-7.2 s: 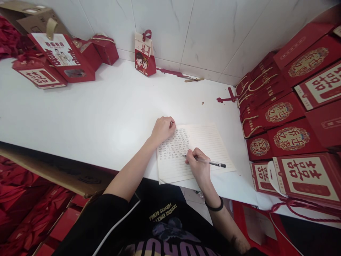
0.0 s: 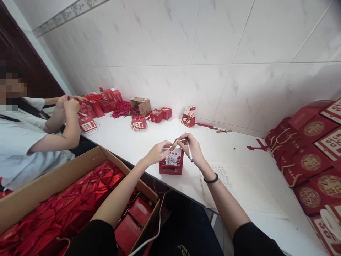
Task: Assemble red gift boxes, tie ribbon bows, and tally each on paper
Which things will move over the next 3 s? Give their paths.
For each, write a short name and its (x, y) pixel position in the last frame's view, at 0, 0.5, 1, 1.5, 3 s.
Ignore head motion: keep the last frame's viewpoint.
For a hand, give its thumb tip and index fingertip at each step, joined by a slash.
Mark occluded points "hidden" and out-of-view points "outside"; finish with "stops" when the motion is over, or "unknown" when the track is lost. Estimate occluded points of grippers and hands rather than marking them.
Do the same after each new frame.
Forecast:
black and clear pen: (189, 149) (186, 157) (179, 161) (181, 162) (227, 185)
left hand: (169, 151)/(174, 147) (173, 145)/(172, 148) (172, 145)/(172, 145) (171, 148)/(175, 144) (166, 164)/(165, 156)
right hand: (177, 141)/(181, 139) (176, 147)/(177, 144) (176, 152)/(175, 152) (177, 151)/(176, 153) (219, 174)/(217, 169)

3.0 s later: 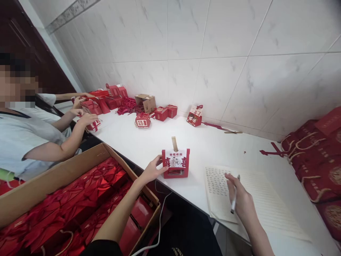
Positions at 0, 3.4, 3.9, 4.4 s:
black and clear pen: (235, 195) (245, 208) (242, 205) (290, 218)
red gift box with white illustrated panel and gold loop: (175, 163) (127, 216) (145, 201) (146, 200)
left hand: (168, 167)/(168, 157) (118, 214)/(122, 202) (135, 208)/(132, 205) unknown
right hand: (227, 182)/(224, 175) (235, 198)/(234, 191) (234, 193)/(231, 188) (280, 197)/(266, 194)

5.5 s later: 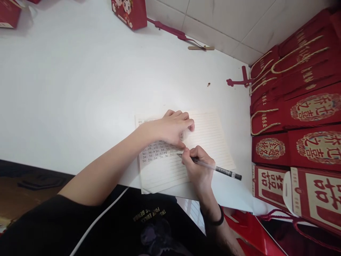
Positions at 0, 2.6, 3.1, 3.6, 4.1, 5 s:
black and clear pen: (212, 166) hidden hidden (195, 168) (74, 180) (39, 168)
red gift box with cartoon wedding couple: (129, 10) (129, 10) outside (53, 48) (58, 150) (52, 161)
left hand: (186, 146)/(191, 133) (136, 45)/(132, 18) outside outside (44, 199)/(36, 138) outside/(10, 134)

